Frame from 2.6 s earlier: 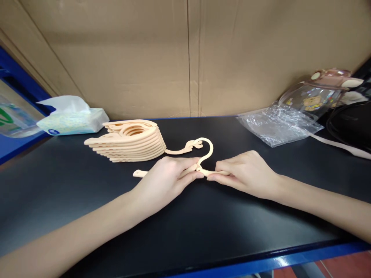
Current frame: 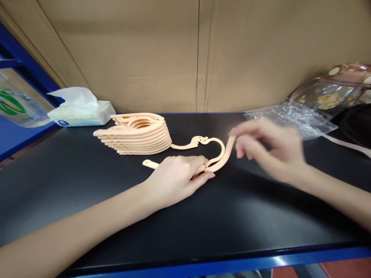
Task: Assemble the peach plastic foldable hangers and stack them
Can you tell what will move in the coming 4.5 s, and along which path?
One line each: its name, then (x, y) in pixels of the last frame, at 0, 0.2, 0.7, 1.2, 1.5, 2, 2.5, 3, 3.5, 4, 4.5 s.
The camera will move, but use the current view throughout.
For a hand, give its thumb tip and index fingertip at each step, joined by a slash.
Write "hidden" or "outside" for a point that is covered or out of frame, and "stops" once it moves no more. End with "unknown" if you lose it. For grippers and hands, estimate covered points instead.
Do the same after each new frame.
peach foldable hanger body with hook: (209, 164) (211, 162) (231, 155) (233, 153) (232, 150) (232, 149) (230, 151) (236, 141) (240, 143) stops
small peach hanger end piece: (188, 145) (188, 145) (188, 145) (188, 145) (188, 145) (197, 142) (197, 142) (200, 145) (200, 156) (203, 166) (203, 169)
left hand: (211, 173)/(201, 176) (210, 172)/(203, 171) (208, 171)/(209, 167) (207, 166)/(210, 162) (198, 154)/(203, 142) (192, 149)/(193, 143) (188, 148)/(192, 143) (185, 149)/(193, 145) (204, 161)/(193, 164) (210, 170)/(197, 174) (210, 171)/(195, 170)
right hand: (235, 146)/(227, 144) (222, 157)/(213, 152) (233, 148)/(229, 146) (241, 144)/(229, 136) (242, 142)/(227, 137) (235, 140)/(225, 139) (221, 166)/(218, 163) (222, 160)/(223, 159) (222, 164)/(223, 160) (221, 169)/(219, 164) (221, 171)/(219, 167)

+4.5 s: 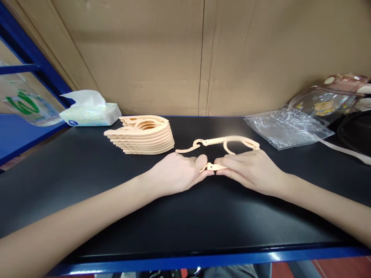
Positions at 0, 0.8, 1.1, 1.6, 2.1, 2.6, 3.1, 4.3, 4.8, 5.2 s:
peach foldable hanger body with hook: (238, 148) (232, 152) (232, 152) (229, 151) (231, 160) (228, 152) (227, 154) (223, 153) (224, 154) (219, 155)
small peach hanger end piece: (204, 168) (200, 171) (200, 173) (198, 176) hidden hidden hidden hidden hidden hidden
small peach hanger end piece: (192, 148) (192, 148) (192, 148) (192, 148) (192, 148) (197, 138) (205, 140) (196, 149) stops
left hand: (210, 171)/(196, 170) (207, 171)/(194, 174) (207, 172)/(193, 176) (205, 176)/(201, 177) (198, 184)/(199, 184) (191, 157)/(201, 160) (209, 171)/(201, 167) (202, 171)/(214, 168) (201, 170)/(214, 169) (199, 169)/(214, 166)
right hand: (220, 171)/(218, 168) (217, 172)/(215, 172) (217, 172)/(215, 173) (219, 176)/(214, 169) (229, 148)/(222, 149) (233, 145)/(223, 141) (232, 146)/(224, 139) (224, 147)/(226, 143) (223, 149)/(227, 144) (221, 152)/(227, 150)

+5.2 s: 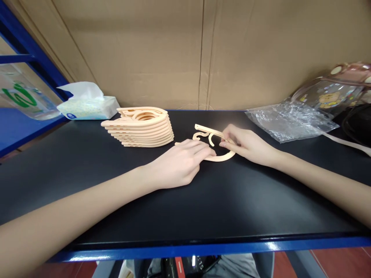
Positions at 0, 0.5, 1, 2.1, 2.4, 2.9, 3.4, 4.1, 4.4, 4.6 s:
peach foldable hanger body with hook: (219, 147) (221, 153) (221, 152) (217, 152) (214, 145) (213, 147) (216, 147) (210, 154) stops
small peach hanger end piece: (196, 137) (196, 137) (196, 137) (196, 137) hidden hidden hidden (222, 142) (227, 140) (227, 139)
left hand: (199, 160)/(214, 158) (203, 159)/(213, 159) (201, 157)/(215, 159) (194, 152)/(199, 157) (192, 149)/(200, 151) (192, 150)/(201, 151) (195, 150)/(204, 152) (197, 151)/(207, 153) (192, 151)/(210, 153) (192, 151)/(211, 153)
right hand: (222, 144)/(228, 142) (219, 145)/(228, 147) (219, 146)/(227, 144) (226, 143)/(211, 135) (212, 145)/(202, 127) (204, 142)/(196, 123) (200, 138)/(194, 134) (235, 135)/(225, 137) (240, 136)/(226, 138) (239, 135)/(226, 137)

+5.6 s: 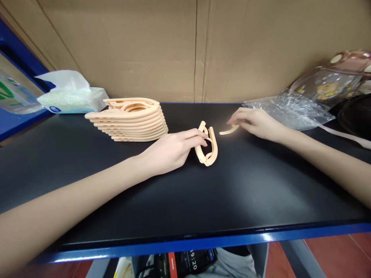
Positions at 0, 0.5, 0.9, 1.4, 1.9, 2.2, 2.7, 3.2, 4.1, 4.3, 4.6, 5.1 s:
peach foldable hanger body with hook: (207, 148) (198, 144) (197, 144) (196, 145) (197, 147) (200, 148) (199, 147) (200, 143) (199, 147) (199, 148) (198, 148) (198, 143)
small peach hanger end piece: (231, 130) (240, 134) (235, 134) (230, 126) (224, 126) (222, 126) (225, 128) (222, 131) (222, 130) stops
left hand: (188, 145)/(208, 146) (198, 146)/(205, 141) (181, 144)/(206, 143) (176, 146)/(203, 145) (203, 156)/(204, 148) (201, 155)/(202, 152) (198, 152)/(199, 152) (199, 150)/(197, 154) (194, 153)/(204, 149) (194, 153)/(201, 151) (197, 152)/(200, 154) (205, 154)/(205, 149)
right hand: (238, 122)/(228, 125) (236, 124)/(228, 125) (230, 123)/(227, 124) (230, 129)/(222, 128) (233, 128)/(219, 125) (227, 128)/(217, 126) (222, 132)/(223, 130) (222, 136)/(224, 135) (222, 134)/(222, 135) stops

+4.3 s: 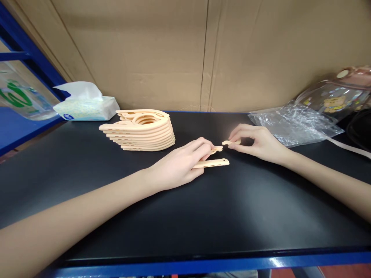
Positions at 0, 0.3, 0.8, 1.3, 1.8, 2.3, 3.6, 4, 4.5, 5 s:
peach foldable hanger body with hook: (208, 161) (207, 161) (207, 156) (207, 155) (208, 158) (206, 167) (215, 158) (214, 155) stops
small peach hanger end piece: (232, 142) (232, 142) (232, 141) (232, 149) (238, 154) (234, 158) (230, 148) (230, 146) (236, 151) (235, 153)
left hand: (203, 165)/(210, 165) (206, 165)/(209, 166) (214, 167)/(213, 162) (214, 167)/(214, 163) (216, 172)/(215, 162) (205, 161)/(209, 160) (214, 168)/(210, 172) (215, 163)/(212, 167) stops
right hand: (230, 146)/(231, 147) (231, 145)/(230, 146) (231, 144)/(231, 145) (230, 150)/(229, 155) (225, 161)/(226, 163) (225, 180)/(228, 166) (231, 150)/(233, 157) (231, 150)/(232, 156) (227, 154)/(238, 161) (227, 155)/(239, 161)

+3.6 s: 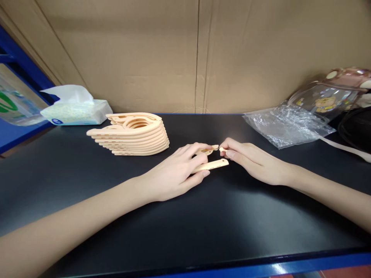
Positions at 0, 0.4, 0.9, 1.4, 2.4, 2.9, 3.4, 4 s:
small peach hanger end piece: (224, 151) (224, 149) (230, 154) (229, 156) (231, 161) (231, 159) stops
left hand: (208, 173)/(204, 176) (208, 167)/(206, 172) (207, 166)/(204, 171) (206, 168)/(208, 170) (206, 169)/(210, 168) (206, 169)/(212, 165) stops
right hand: (225, 153)/(227, 160) (224, 154)/(226, 159) (221, 157)/(232, 164) (220, 159)/(234, 164) (222, 162)/(231, 163) (222, 162)/(232, 163) (220, 160)/(235, 164) (220, 161)/(236, 165)

